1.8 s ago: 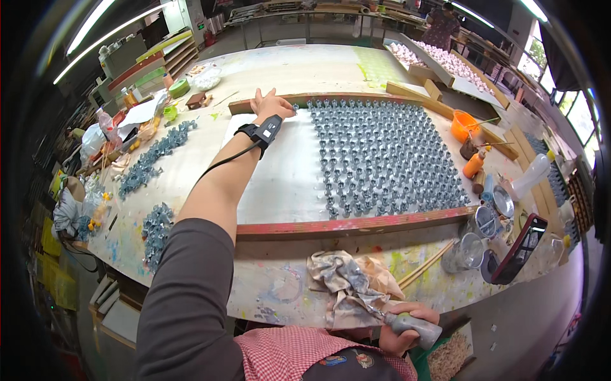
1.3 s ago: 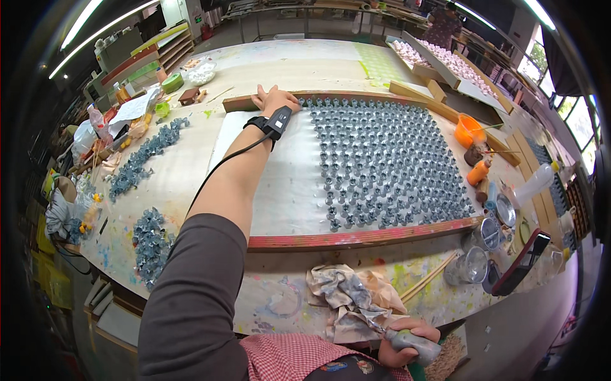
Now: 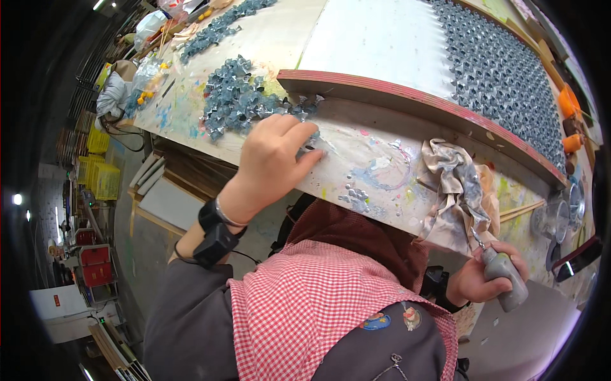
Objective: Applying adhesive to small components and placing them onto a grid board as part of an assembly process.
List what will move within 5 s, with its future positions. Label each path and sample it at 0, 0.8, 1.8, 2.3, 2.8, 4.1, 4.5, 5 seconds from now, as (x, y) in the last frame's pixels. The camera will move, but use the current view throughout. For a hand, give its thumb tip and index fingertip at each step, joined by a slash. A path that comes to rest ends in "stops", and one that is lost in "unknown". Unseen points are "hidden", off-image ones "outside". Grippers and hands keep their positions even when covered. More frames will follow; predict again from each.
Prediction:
gray squeeze bottle with metal nozzle: (504, 278) (477, 250) (468, 239) (469, 247) (469, 254) (470, 256) stops
small blue-gray component: (309, 143) (404, 207) (402, 217) (407, 213) hidden (407, 215) stops
left hand: (313, 152)/(314, 132) (390, 204)/(400, 195) (384, 217)/(397, 206) (383, 217)/(399, 214) unknown
right hand: (511, 288)/(519, 252) (486, 271)/(480, 220) (476, 253)/(471, 206) unknown

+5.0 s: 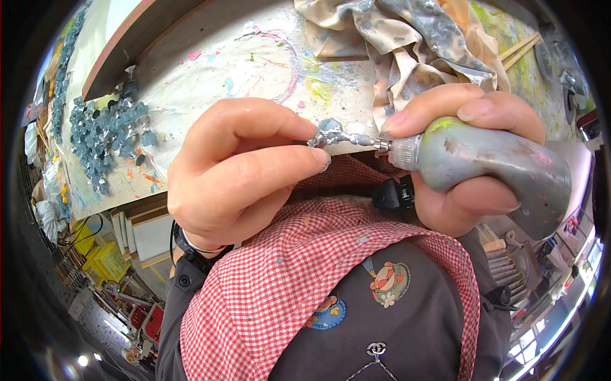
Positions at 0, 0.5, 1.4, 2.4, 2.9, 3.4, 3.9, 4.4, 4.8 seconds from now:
gray squeeze bottle with metal nozzle: (488, 162) (502, 169) (490, 163) (496, 161) (491, 156) (499, 172) (507, 152) (499, 142) (514, 166)
small blue-gray component: (328, 131) (328, 133) (332, 145) (333, 145) (332, 151) (324, 146) stops
left hand: (304, 162)/(316, 155) (302, 162)/(309, 144) (304, 164)/(308, 138) (305, 162)/(309, 143) (300, 157)/(303, 141) (296, 160)/(288, 135) (291, 157)/(291, 153) (294, 163)/(295, 160) (296, 160)/(291, 144)
right hand: (540, 235)/(533, 141) (544, 229)/(536, 130) (536, 222)/(503, 101) (532, 232)/(506, 98) (546, 206)/(496, 83) (542, 226)/(482, 86) (549, 215)/(494, 89) (531, 208)/(468, 76) (550, 211)/(513, 91)

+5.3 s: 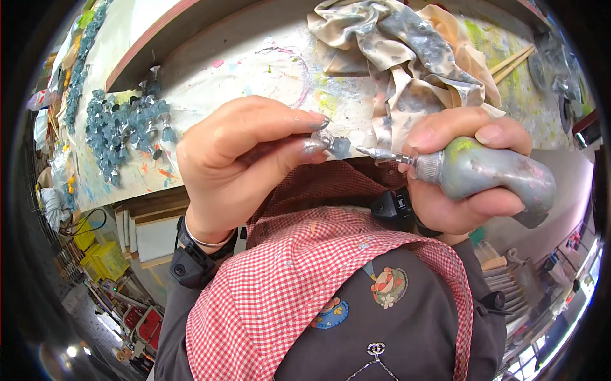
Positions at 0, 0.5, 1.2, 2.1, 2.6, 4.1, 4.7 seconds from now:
gray squeeze bottle with metal nozzle: (491, 172) (479, 150) (487, 164) (464, 186) (480, 174) stops
left hand: (302, 144)/(315, 121) (313, 139)/(323, 122) (304, 148)/(318, 127) (313, 162)/(325, 135) (315, 162)/(325, 135) (313, 168)/(330, 142) (311, 165)/(325, 141)
right hand: (516, 230)/(494, 119) (521, 189)/(464, 78) (516, 197)/(464, 85) (454, 226)/(462, 103) (407, 222)/(411, 84) (439, 228)/(417, 95) (481, 239)/(464, 128)

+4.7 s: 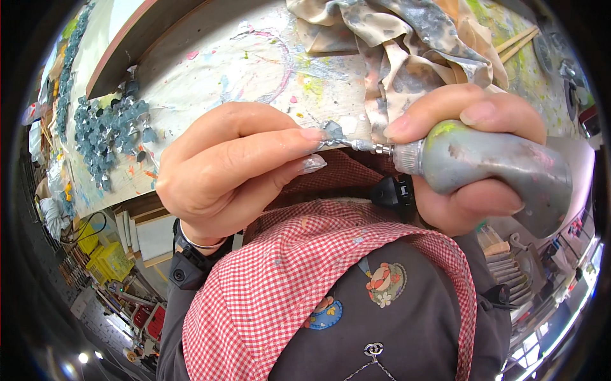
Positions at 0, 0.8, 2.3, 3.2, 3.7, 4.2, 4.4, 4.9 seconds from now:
gray squeeze bottle with metal nozzle: (491, 166) (488, 163) (507, 169) (485, 161) (486, 151) (490, 155) (506, 171) (491, 188)
small blue-gray component: (330, 133) (333, 136) (325, 144) (330, 140) (329, 140) (328, 141) (327, 142) (322, 136)
left hand: (297, 159)/(309, 133) (303, 160)/(310, 133) (291, 137)/(297, 118) (297, 129)/(302, 116) (292, 134)/(300, 118) (292, 133)/(299, 117) (293, 131)/(297, 117) (289, 128)/(289, 112)
right hand: (489, 244)/(473, 115) (513, 238)/(502, 113) (514, 239)/(511, 121) (506, 236)/(476, 104) (522, 226)/(476, 80) (528, 202)/(469, 67) (523, 210)/(471, 72) (499, 243)/(477, 100)

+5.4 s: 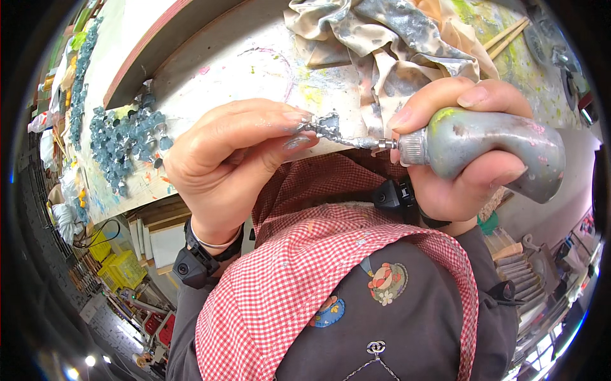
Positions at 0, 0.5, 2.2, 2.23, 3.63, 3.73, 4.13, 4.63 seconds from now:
gray squeeze bottle with metal nozzle: (490, 143) (487, 162) (517, 177) (523, 174) (528, 147) (530, 146) (522, 159) (519, 161)
small blue-gray component: (326, 125) (323, 133) (243, 92) (232, 84) outside outside hidden hidden
left hand: (296, 147)/(288, 124) (291, 147)/(286, 125) (229, 108)/(220, 88) (219, 102)/(208, 82) outside outside unknown
right hand: (528, 201)/(463, 77) (519, 208)/(469, 82) (534, 205)/(506, 115) (539, 205)/(513, 113) (540, 162)/(520, 101) (540, 162)/(521, 104) (526, 169)/(514, 115) (500, 166)/(519, 131)

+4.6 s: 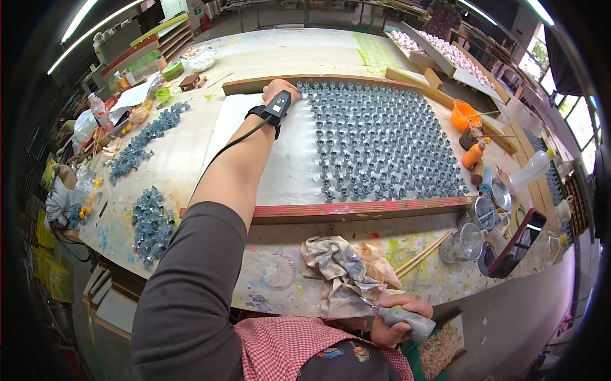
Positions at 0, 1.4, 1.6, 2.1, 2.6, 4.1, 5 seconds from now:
gray squeeze bottle with metal nozzle: (409, 323) (414, 317) (413, 322) (374, 325) (359, 311) (354, 317) (353, 315)
small blue-gray component: hidden hidden (222, 231) (297, 293) (301, 302) stops
left hand: (298, 97)/(295, 93) (217, 237)/(211, 230) (218, 233)/(221, 222) (285, 297)/(292, 288) (289, 299)/(294, 289) (288, 303)/(295, 299) (288, 305)/(295, 300)
right hand: (396, 326)/(410, 308) (418, 320)/(418, 295) (418, 327)/(420, 297) (368, 343)/(377, 294) (361, 322)/(358, 286) (357, 339)/(355, 292) (348, 326)/(354, 285)

